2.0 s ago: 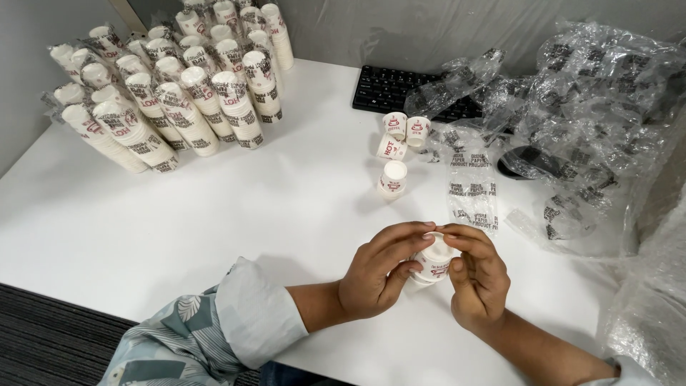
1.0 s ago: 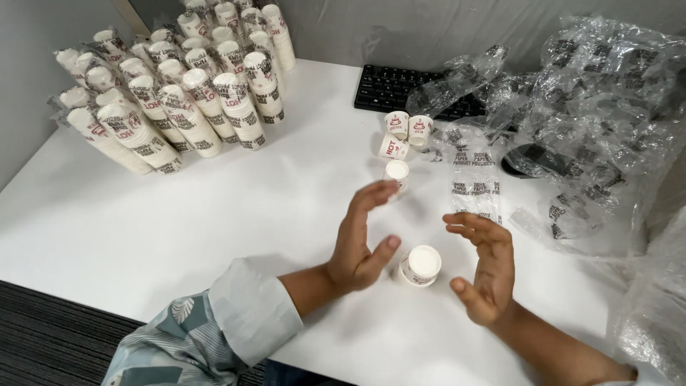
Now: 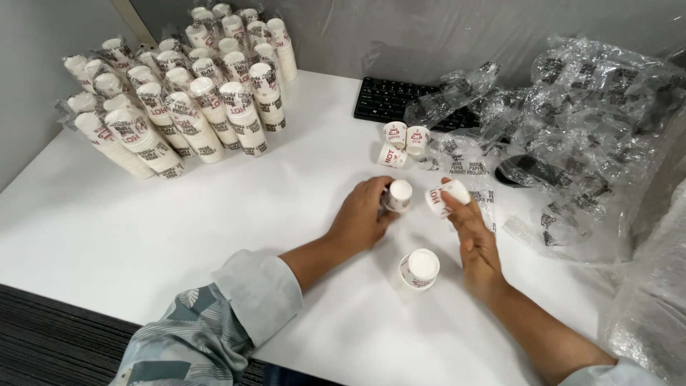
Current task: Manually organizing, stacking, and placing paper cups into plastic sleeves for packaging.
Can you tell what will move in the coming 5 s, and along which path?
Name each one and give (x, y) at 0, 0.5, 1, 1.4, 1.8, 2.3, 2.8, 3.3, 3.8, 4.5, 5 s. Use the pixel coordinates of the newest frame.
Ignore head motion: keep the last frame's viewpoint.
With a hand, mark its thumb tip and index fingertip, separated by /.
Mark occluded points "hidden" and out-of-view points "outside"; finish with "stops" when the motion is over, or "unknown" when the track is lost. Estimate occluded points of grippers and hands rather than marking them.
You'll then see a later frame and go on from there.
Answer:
short stack of paper cups: (397, 196) (382, 182) (382, 182) (382, 182) (382, 182) (382, 182) (382, 182) (382, 182) (382, 182) (404, 208) (392, 211)
white paper cup with red print: (447, 198) (460, 229) (453, 238) (436, 251) (422, 257) (420, 259) (421, 260) (419, 258) (411, 258) stops
left hand: (398, 220)/(393, 188) (398, 233)/(394, 213) (431, 333)/(435, 254) (421, 313)/(416, 242) (412, 280)/(411, 230) (415, 274)/(415, 234) (413, 274)/(411, 234) (401, 267)/(420, 241) (386, 244)/(396, 209) (400, 235)/(405, 188) (399, 226)/(390, 185)
right hand: (471, 242)/(452, 242) (470, 243)/(486, 195) (457, 258)/(466, 221) (456, 265)/(456, 253) (445, 272)/(446, 267) (442, 272)/(441, 244) (441, 274)/(436, 252) (430, 271)/(429, 258) (469, 279)/(462, 224) (439, 224)/(401, 224) (444, 231)/(417, 204)

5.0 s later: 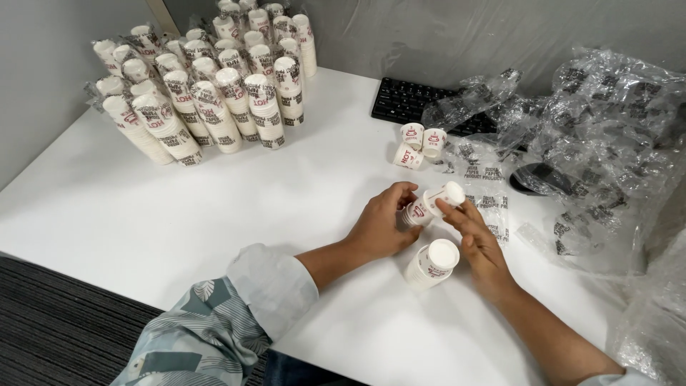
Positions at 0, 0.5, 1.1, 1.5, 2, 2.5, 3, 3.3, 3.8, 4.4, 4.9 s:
tall stack of paper cups: (432, 266) (432, 266) (432, 266) (432, 266) (432, 266) (432, 266) (432, 266) (432, 266) (432, 266) (395, 288) (395, 311)
short stack of paper cups: (416, 213) (438, 220) (390, 170) (384, 166) stops
white paper cup with red print: (445, 198) (469, 197) (498, 198) (475, 199) (466, 208) (297, 238) (297, 238) (149, 217) (274, 221) (396, 247) (394, 251)
white paper cup with red print: hidden hidden (467, 224) (446, 224) (403, 207) stops
left hand: (421, 229)/(415, 187) (438, 241)/(439, 203) (395, 188)/(382, 156) (439, 242)/(444, 207) (407, 224)/(403, 192) (401, 232)/(386, 188) (271, 185)/(235, 153) (169, 215)/(142, 203) (275, 184)/(278, 188) (378, 189)/(393, 214) (360, 195)/(385, 222)
right hand: (470, 237)/(441, 209) (438, 236)/(459, 202) (467, 238)/(494, 206) (441, 242)/(466, 205) (472, 234)/(477, 230) (470, 236)/(471, 220) (476, 231)/(471, 218) (475, 229)/(469, 217) (448, 268)/(431, 228) (408, 299)/(397, 265) (402, 339)/(411, 265)

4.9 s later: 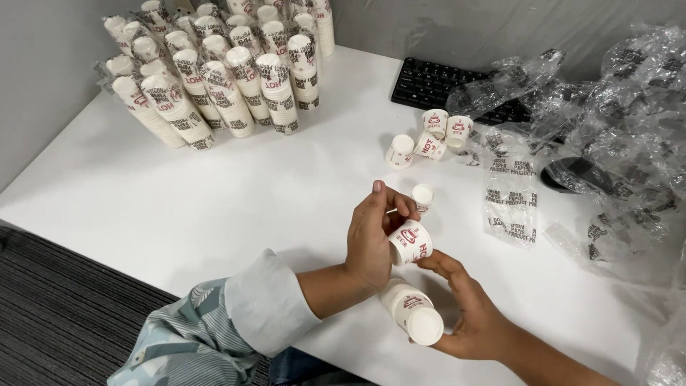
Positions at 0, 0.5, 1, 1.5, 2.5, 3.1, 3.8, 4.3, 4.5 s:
tall stack of paper cups: (407, 308) (416, 286) (434, 270) (438, 283) stops
white paper cup with red print: (409, 242) (397, 211) (412, 188) (466, 231) (529, 243) (498, 249) (467, 276) (453, 276) (451, 277)
left hand: (374, 183)/(400, 213) (348, 162)/(378, 185) (370, 109)/(405, 146) (473, 132)/(492, 177) (517, 276)/(573, 206) (482, 282)/(523, 234) (450, 275)/(460, 251) (436, 273)/(446, 258) (434, 274)/(440, 255)
right hand: (413, 335)/(426, 259) (399, 311)/(411, 265) (406, 296)/(425, 258) (490, 278)/(520, 251) (533, 268)/(565, 281) (528, 265)/(547, 235) (471, 298)/(477, 265) (464, 297)/(465, 262) (462, 298)/(465, 263)

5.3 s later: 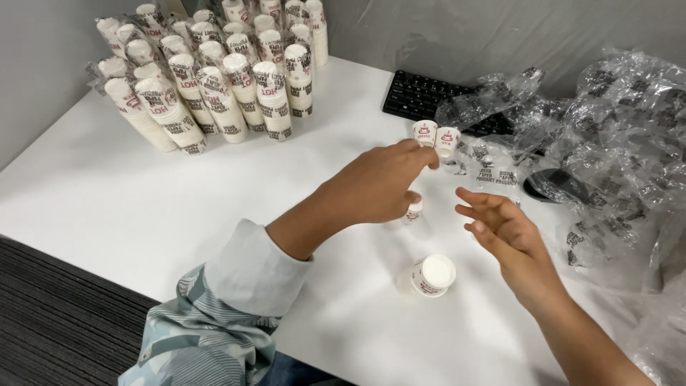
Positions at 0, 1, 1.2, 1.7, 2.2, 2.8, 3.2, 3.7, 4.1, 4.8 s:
white paper cup with red print: (412, 209) (506, 239) (497, 247) (502, 233) (497, 230) (482, 229) (454, 258) (436, 273) (436, 277) (444, 268)
left hand: (414, 202)/(432, 168) (491, 250)/(482, 213) (494, 266)/(491, 226) (489, 240)/(495, 206) (487, 244)/(515, 201) (487, 252)/(491, 208) (446, 278)/(457, 251) (420, 283)/(426, 266) (419, 286)/(422, 270) (411, 282)/(440, 242)
right hand: (474, 225)/(468, 202) (502, 234)/(509, 206) (491, 241)/(508, 209) (501, 253)/(532, 214) (524, 249)/(546, 219) (493, 252)/(515, 211) (473, 283)/(482, 267) (455, 291)/(452, 263) (455, 293)/(451, 271) (441, 315)/(468, 238)

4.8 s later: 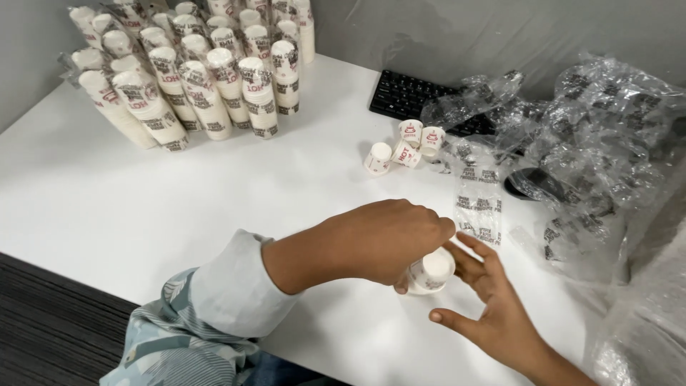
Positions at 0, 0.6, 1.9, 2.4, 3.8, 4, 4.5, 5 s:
tall stack of paper cups: (426, 274) (446, 283) (525, 219) (538, 235) (569, 245) (519, 243) (528, 249) (521, 257)
white paper cup with red print: hidden hidden hidden hidden (540, 298) (540, 298) (478, 300) (462, 281)
clear printed plastic sleeve: (479, 203) (479, 203) (453, 216) (457, 261) (440, 232) (431, 242) (445, 220) (445, 220)
left hand: (402, 282)/(431, 242) (423, 293)/(451, 274) (422, 241)/(429, 241) (411, 266)/(414, 276) (375, 218)/(379, 219) (373, 201)/(385, 203) (445, 332)/(452, 277) (428, 299)/(445, 269)
right hand: (431, 314)/(457, 238) (415, 302)/(414, 292) (487, 242)/(488, 220) (487, 252)/(490, 231) (493, 274)/(510, 250) (467, 273)/(474, 251) (466, 271)/(479, 244) (500, 287)/(471, 255)

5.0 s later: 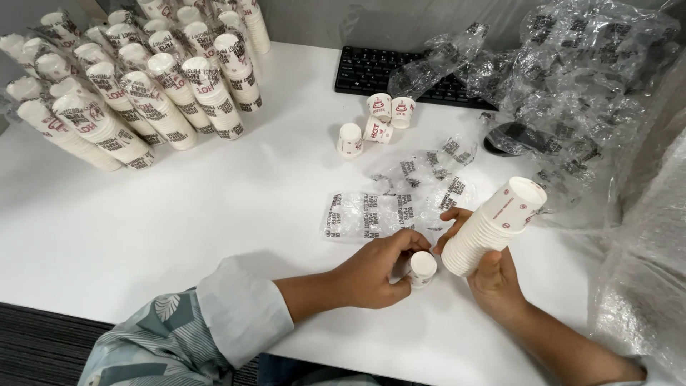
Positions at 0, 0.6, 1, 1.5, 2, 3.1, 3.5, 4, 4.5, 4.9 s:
tall stack of paper cups: (492, 227) (476, 233) (470, 235) (463, 234) (459, 231) (444, 241) (441, 235) (483, 214) (478, 221) (475, 223)
white paper cup with red print: (420, 269) (421, 274) (430, 281) (428, 279) (411, 274) hidden hidden hidden hidden hidden
left hand: (412, 282)/(425, 249) (408, 283)/(425, 236) (419, 287)/(427, 233) (425, 301)/(425, 230) (421, 275)/(411, 236) (408, 266)/(409, 231) (413, 275)/(414, 231) (410, 240)/(402, 205) (379, 245)/(384, 243) (396, 262)/(382, 213)
right hand: (479, 260)/(450, 230) (473, 262)/(438, 230) (466, 263)/(430, 237) (459, 253)/(426, 235) (462, 250)/(436, 221) (420, 261)/(428, 229) (417, 265)/(427, 228) (466, 252)/(476, 208) (487, 255)/(471, 211) (485, 258)/(468, 213)

